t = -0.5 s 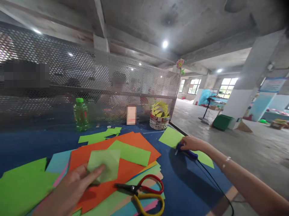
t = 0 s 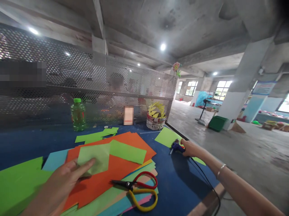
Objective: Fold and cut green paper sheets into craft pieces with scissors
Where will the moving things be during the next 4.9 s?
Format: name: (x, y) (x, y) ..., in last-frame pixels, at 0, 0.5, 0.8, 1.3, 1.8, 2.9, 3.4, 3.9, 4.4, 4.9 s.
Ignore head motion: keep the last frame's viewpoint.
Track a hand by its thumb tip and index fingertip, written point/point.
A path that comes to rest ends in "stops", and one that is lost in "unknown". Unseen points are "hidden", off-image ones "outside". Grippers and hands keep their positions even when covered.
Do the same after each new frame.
pale green paper square: (94, 159) (95, 160) (95, 160) (96, 160) (103, 165) (96, 159) (67, 149) (116, 180) (109, 169) (101, 163)
blue hot glue gun: (180, 148) (180, 145) (179, 146) (178, 145) (177, 145) (169, 167) stops
large green paper sheet: (174, 140) (174, 140) (174, 140) (174, 140) (174, 140) (179, 142) (163, 124) (92, 156) (118, 151) (97, 164)
left hand: (98, 159)/(93, 163) (101, 160)/(92, 166) (101, 160)/(92, 166) (100, 159)/(92, 166) (107, 162)/(103, 167) (100, 159)/(95, 156) (74, 149)/(74, 145) (115, 182)/(118, 174) (110, 167)/(110, 167) (103, 163)/(103, 160)
right hand: (180, 150)/(180, 146) (180, 150)/(179, 145) (181, 150)/(179, 145) (180, 149)/(179, 145) (177, 148)/(176, 144) (196, 143)/(197, 142) (175, 119)/(178, 104) (129, 139)/(131, 132) (139, 139)/(139, 136) (145, 203)/(132, 187)

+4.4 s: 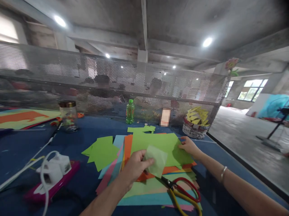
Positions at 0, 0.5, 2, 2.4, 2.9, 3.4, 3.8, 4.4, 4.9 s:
pale green paper square: (156, 160) (150, 153) (140, 141) (149, 159) (149, 159) (138, 143) (136, 140) (150, 158) (151, 160)
large green paper sheet: (160, 148) (164, 152) (164, 152) (160, 148) (167, 149) stops
green paper strip: hidden hidden hidden (167, 155) (180, 152) (175, 135) (157, 153) (156, 170) (156, 166)
left hand: (158, 159)/(156, 159) (152, 154)/(150, 151) (143, 141)/(142, 141) (150, 158)/(149, 160) (150, 158)/(148, 161) (138, 142)/(138, 143) (137, 139)/(137, 139) (151, 157)/(149, 159) (153, 156)/(151, 156)
right hand: (177, 142)/(177, 139) (188, 208)/(174, 186) (176, 165)/(170, 159) (179, 158)/(171, 152) (202, 152)/(196, 150) (185, 125)/(180, 122) (154, 166)/(148, 165) (164, 167)/(168, 162) (161, 163)/(163, 153)

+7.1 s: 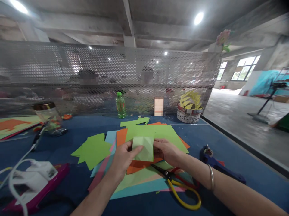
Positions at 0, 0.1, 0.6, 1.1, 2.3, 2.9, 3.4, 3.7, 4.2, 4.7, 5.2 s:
pale green paper square: (143, 149) (143, 149) (143, 147) (143, 147) (143, 148) (142, 151) (142, 151) (142, 151) (141, 152) (142, 153) (141, 155)
left hand: (144, 146)/(143, 142) (144, 146)/(142, 142) (142, 143)/(136, 135) (141, 142)/(143, 140) (142, 144)/(143, 140) (140, 141)/(143, 140) (140, 140)/(143, 139) (140, 140)/(142, 139) (139, 140)/(141, 138) (143, 143)/(145, 140) (144, 144)/(145, 143)
right hand: (149, 142)/(147, 146) (151, 138)/(148, 146) (146, 147)/(149, 152) (145, 148)/(150, 153) (146, 149)/(152, 153) (145, 152)/(151, 156) (145, 152)/(152, 155) (144, 151)/(152, 155) (147, 144)/(151, 149) (149, 141)/(154, 146) (148, 143)/(154, 148)

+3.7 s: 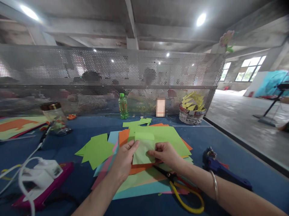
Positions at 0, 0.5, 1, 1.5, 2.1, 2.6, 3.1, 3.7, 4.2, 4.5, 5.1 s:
pale green paper square: (144, 152) (144, 153) (145, 154) (144, 155) (141, 154) (140, 153) (135, 155) (141, 164) (143, 164) stops
green paper strip: (144, 137) (144, 137) (146, 138) (144, 136) (141, 137) (140, 133) (138, 135) (149, 137) (150, 140) stops
red and yellow scissors: (178, 182) (178, 182) (178, 182) (178, 182) (178, 183) (185, 158) (169, 153) (172, 160) (170, 164) (170, 164) (172, 167)
left hand: (142, 140)/(145, 139) (142, 141)/(143, 139) (145, 144)/(147, 141) (146, 145)/(147, 144) (142, 143)/(143, 144) (141, 143)/(142, 143) (139, 143)/(139, 145) (147, 150)/(145, 152) (148, 152)/(147, 153) stops
right hand: (147, 152)/(155, 156) (149, 145)/(154, 150) (152, 142)/(156, 147) (150, 144)/(156, 149) (183, 188)/(175, 179) (184, 164)/(177, 153) (165, 158)/(161, 156) (170, 168)/(167, 165) (167, 173)/(167, 170) (168, 174)/(168, 172) (164, 177)/(165, 172)

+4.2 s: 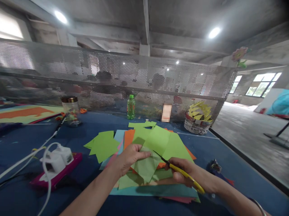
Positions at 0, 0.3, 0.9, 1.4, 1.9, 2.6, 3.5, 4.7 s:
pale green paper square: (147, 165) (147, 166) (147, 167) (147, 167) (146, 167) (148, 171) (148, 175) (149, 181)
green paper strip: (156, 142) (156, 142) (157, 143) (154, 146) (154, 145) (158, 149) (156, 154) (155, 155)
red and yellow scissors: (175, 168) (175, 168) (175, 172) (175, 172) (174, 174) (174, 176) (172, 179) (171, 181)
left hand: (154, 154)/(152, 155) (154, 154)/(152, 156) (154, 154)/(153, 156) (155, 154)/(153, 156) (154, 155)/(150, 157) (156, 161)/(155, 161) (156, 164)/(156, 163) (156, 169)/(158, 166)
right hand: (172, 177)/(170, 174) (172, 177)/(172, 176) (168, 181)/(168, 176) (167, 181)/(169, 176) (166, 185)/(174, 179) (166, 185)/(172, 184) (166, 189)/(173, 185) (166, 194)/(171, 186)

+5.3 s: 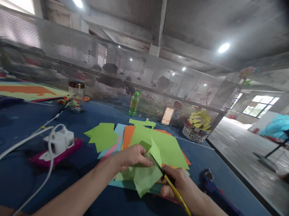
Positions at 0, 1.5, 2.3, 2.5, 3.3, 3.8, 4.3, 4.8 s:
pale green paper square: (146, 178) (144, 188) (142, 147) (141, 148) (150, 154) (151, 172) (149, 164) (149, 151)
green paper strip: (154, 154) (156, 158) (159, 159) (159, 159) (159, 159) (159, 159) (159, 159) (162, 159)
red and yellow scissors: (168, 181) (168, 180) (171, 184) (185, 162) (183, 172) stops
small bright green paper square: hidden hidden hidden hidden (161, 152) (112, 135) (106, 140) (106, 140)
left hand: (155, 168)/(156, 166) (155, 180)/(155, 176) (147, 139)/(145, 141) (146, 140)/(144, 142) (152, 145)/(151, 150) (153, 164)/(153, 167) (152, 151)/(148, 156) (150, 147)/(149, 147)
right hand: (162, 193)/(165, 185) (159, 190)/(165, 189) (171, 201)/(169, 178) (183, 162)/(182, 160) (160, 139)/(160, 142) (119, 130)/(120, 129) (144, 143)/(144, 141) (161, 161)/(165, 149)

